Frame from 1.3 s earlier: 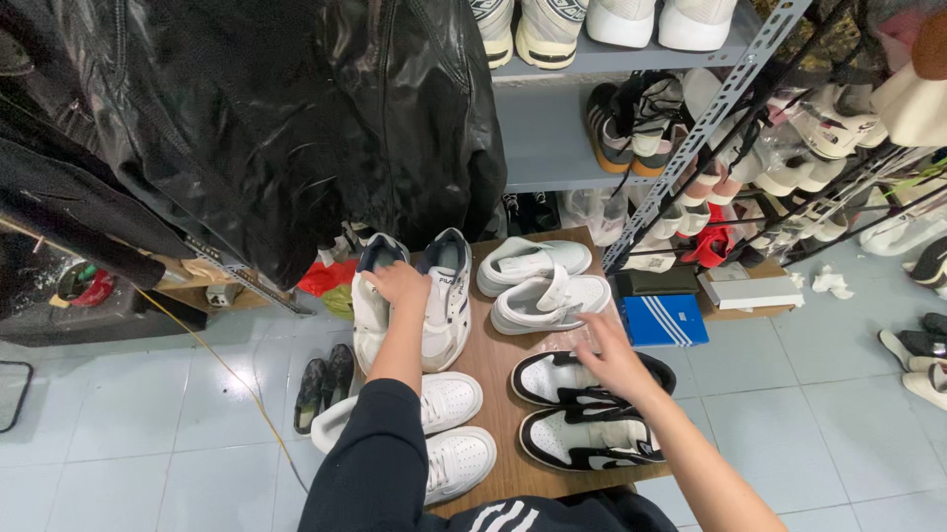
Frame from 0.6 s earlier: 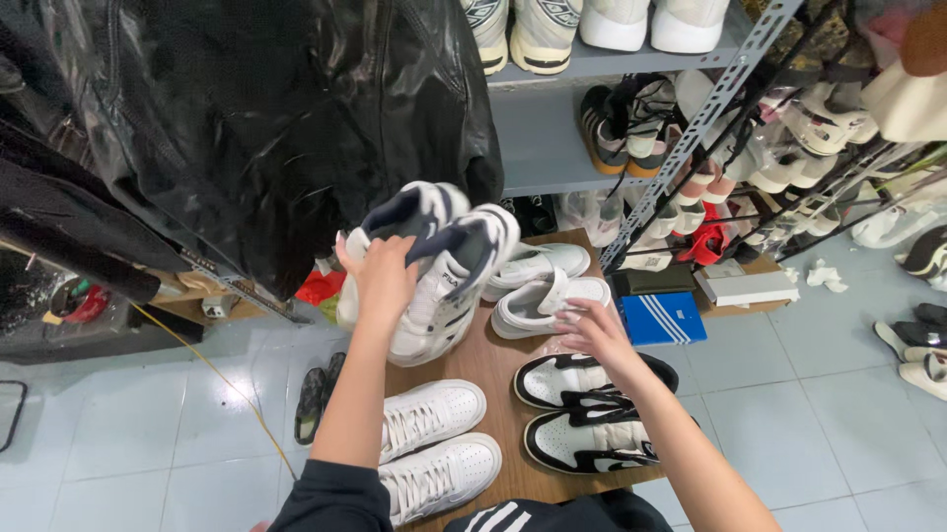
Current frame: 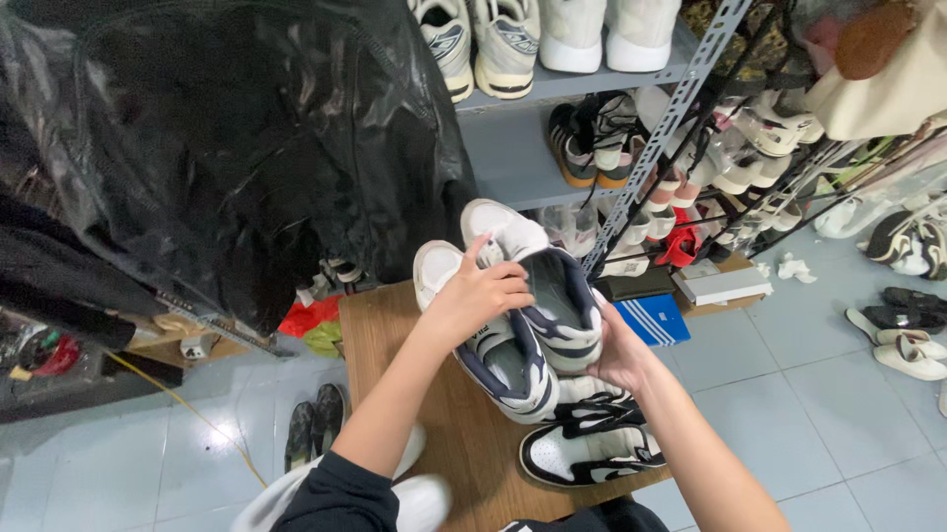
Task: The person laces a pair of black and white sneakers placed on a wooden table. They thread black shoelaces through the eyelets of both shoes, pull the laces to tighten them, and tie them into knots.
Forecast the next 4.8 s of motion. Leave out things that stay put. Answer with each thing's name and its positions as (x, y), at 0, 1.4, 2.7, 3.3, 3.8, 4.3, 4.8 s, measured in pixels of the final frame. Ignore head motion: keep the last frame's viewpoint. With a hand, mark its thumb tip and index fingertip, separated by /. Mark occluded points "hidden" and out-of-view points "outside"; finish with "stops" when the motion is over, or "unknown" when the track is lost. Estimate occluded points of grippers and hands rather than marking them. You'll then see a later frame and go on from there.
pair of white and navy sneakers: (511, 313) (469, 291) (502, 156) stops
pair of white unlaced sneakers: (516, 306) (516, 306) (516, 306) (475, 320) (413, 367) (411, 383) (408, 386)
black and white sneaker: (592, 399) hidden (550, 420) (546, 390) (521, 392) (495, 388) (493, 393)
black and white sneaker: (592, 454) hidden (579, 477) (573, 442) (575, 417) (546, 379) (545, 376)
left hand: (506, 299)/(522, 301) (453, 286)/(457, 270) (492, 400)/(483, 372) (463, 339)/(448, 314) (416, 390)/(397, 381) (426, 411)/(397, 399) (499, 379)/(489, 347)
right hand: (599, 295)/(560, 306) (497, 301)/(505, 297) (591, 442)/(560, 409) (596, 405)/(584, 390) (580, 377)/(560, 380) (542, 340)/(531, 322) (513, 343)/(503, 336)

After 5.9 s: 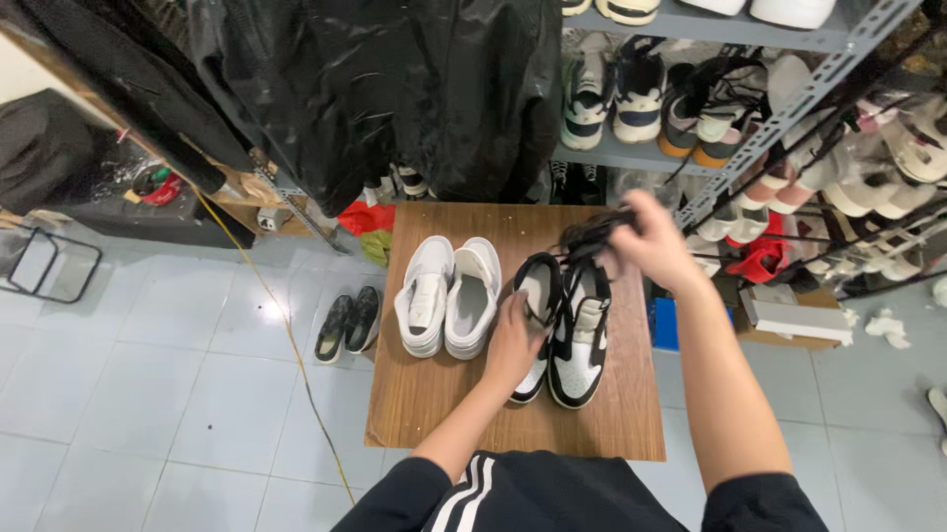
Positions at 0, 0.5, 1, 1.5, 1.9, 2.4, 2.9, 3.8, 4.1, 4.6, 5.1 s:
pair of white unlaced sneakers: (448, 297) (448, 297) (448, 297) (448, 297) (448, 297) (453, 288) (435, 275) stops
black shoelace: (599, 232) outside (904, 393) (765, 393) (782, 401) (718, 370) (655, 347) (690, 343) (657, 342) (663, 314) (729, 321)
black shoelace: (599, 232) outside (898, 392) (760, 391) (778, 401) (718, 371) (653, 349) (550, 309) (561, 339) (526, 322) (429, 262)
left hand: (544, 331)/(526, 298) (556, 312)/(547, 283) (587, 319)/(588, 292) (580, 302)/(590, 292) (537, 322)/(529, 298) (459, 295)/(443, 286) (573, 341)/(534, 285) (306, 252)/(318, 252) (461, 296)/(428, 253) (503, 307)/(509, 299) (414, 259)/(417, 253)
right hand: (617, 230)/(617, 210) outside outside/(938, 376) (812, 359)/(784, 364) (822, 376)/(808, 394) (750, 347)/(732, 351) (685, 331)/(683, 326) (809, 368)/(805, 362) (704, 346)/(705, 335) (788, 322)/(788, 318) unknown

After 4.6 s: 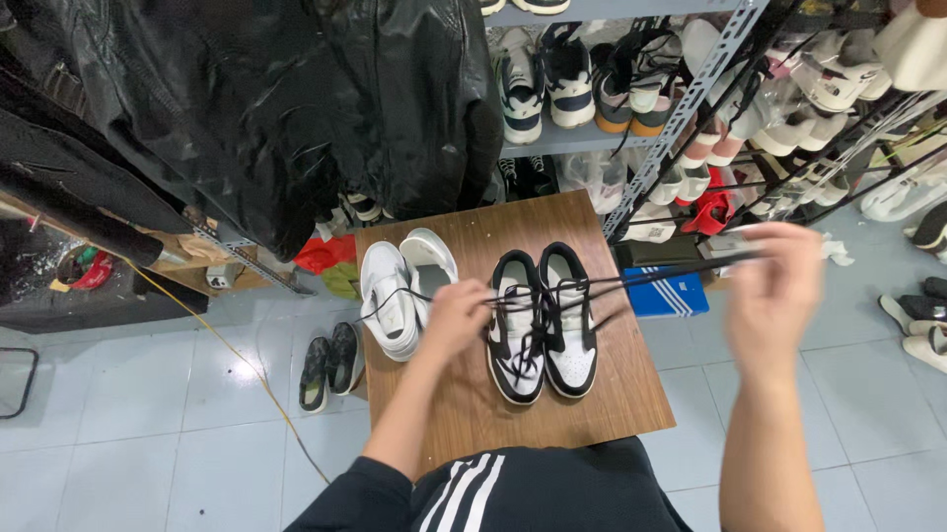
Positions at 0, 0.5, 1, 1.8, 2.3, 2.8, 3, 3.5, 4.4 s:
black and white sneaker: (568, 319) (568, 319) (568, 319) (568, 319) (568, 319) (573, 317) (582, 297) stops
black shoelace: (636, 278) (693, 270) (521, 307) (725, 285) (573, 319) (500, 381) (516, 381) (562, 374) (486, 338)
black shoelace: (511, 318) (399, 283) (504, 325) (420, 297) (432, 291) stops
left hand: (485, 308)/(488, 300) (386, 283)/(387, 276) (505, 299)/(502, 287) (422, 269)/(398, 230) (525, 334)/(524, 334) (468, 384)/(454, 377) (477, 365)/(456, 351) (526, 312)/(512, 289) (419, 329)/(413, 348)

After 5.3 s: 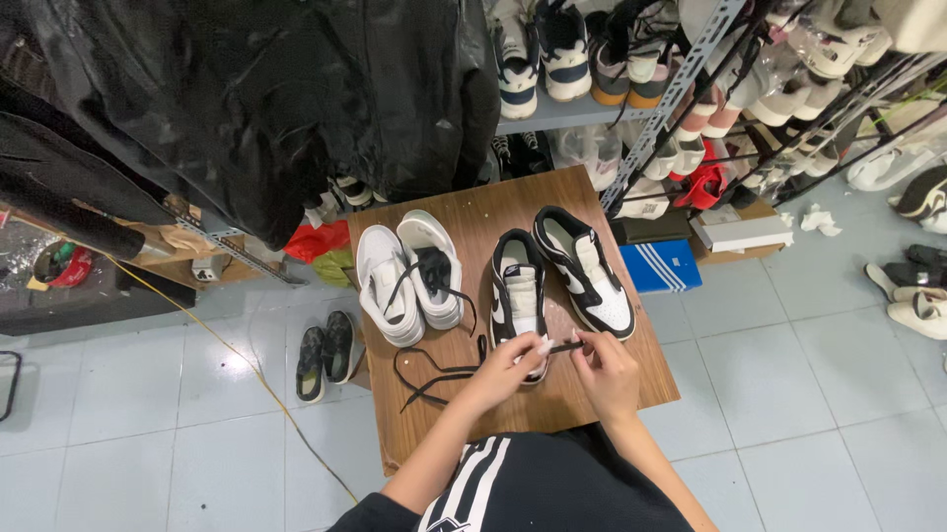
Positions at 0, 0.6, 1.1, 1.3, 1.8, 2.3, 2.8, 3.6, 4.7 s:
black shoelace: (466, 369) (483, 361) (441, 376) (443, 374) (445, 369) (442, 368) (441, 369) (471, 349) (551, 325)
left hand: (547, 352)/(539, 361) (453, 363)/(437, 385) (514, 341)/(515, 327) (533, 338)/(537, 325) (533, 333)/(540, 330) (535, 338)/(537, 331) (537, 333)/(534, 327) (435, 241)/(433, 237) (540, 359)/(530, 321)
right hand: (576, 347)/(580, 334) (572, 345)/(578, 339) (555, 331)/(563, 321) (557, 331)/(564, 319) (559, 332)/(565, 323) (551, 333)/(551, 315) (553, 333)/(540, 314) (540, 332)/(540, 316) (780, 133)/(775, 155)

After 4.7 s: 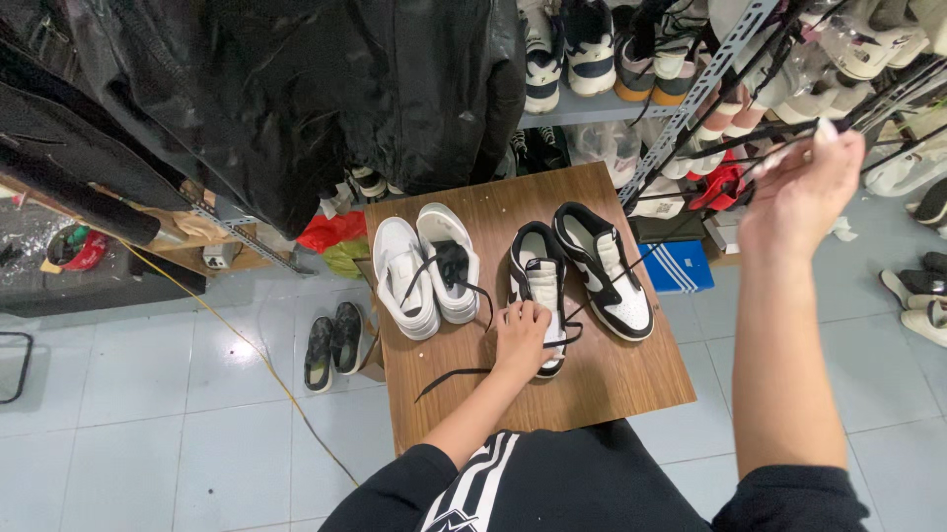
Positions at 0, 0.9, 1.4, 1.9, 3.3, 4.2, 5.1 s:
black shoelace: (570, 322) (506, 332) (560, 324) (596, 334) (558, 378) stops
left hand: (554, 356)/(544, 317) (439, 344)/(437, 340) (481, 322)/(487, 311) (506, 327)/(512, 300) (513, 336)/(511, 328) (513, 332)/(514, 328) (525, 330)/(515, 328)
right hand: (812, 132)/(805, 154) (556, 337)/(558, 324) (675, 320)/(656, 347) (817, 356)/(762, 383) (542, 335)/(541, 322) (533, 336)/(532, 325) (556, 322)/(554, 318)

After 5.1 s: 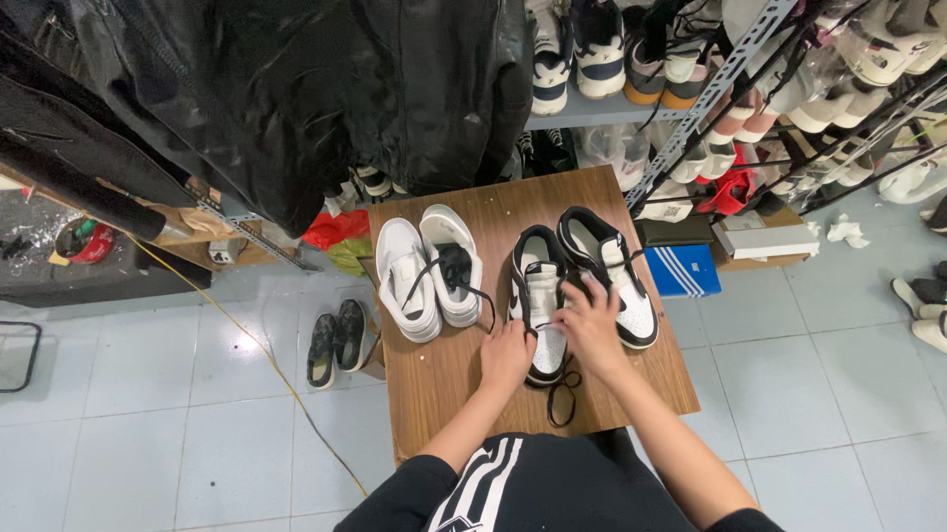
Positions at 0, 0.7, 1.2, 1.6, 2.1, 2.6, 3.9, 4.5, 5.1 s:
black shoelace: (559, 381) (562, 383) (556, 386) (543, 405) (583, 297) (544, 364) (549, 368) stops
left hand: (530, 336)/(520, 334) (525, 336)/(516, 330) (538, 370)/(520, 341) (526, 350)/(530, 318) (557, 346)/(545, 301) (503, 259)/(525, 277) (545, 299)/(568, 309) (541, 313)/(566, 322) (547, 315)/(565, 308)
right hand: (561, 330)/(559, 325) (545, 336)/(543, 326) (549, 330)/(551, 324) (547, 333)/(552, 327) (692, 202)/(696, 206) (613, 268)/(600, 274) (587, 307)/(561, 311) (588, 300)/(593, 342) (599, 310)/(582, 306)

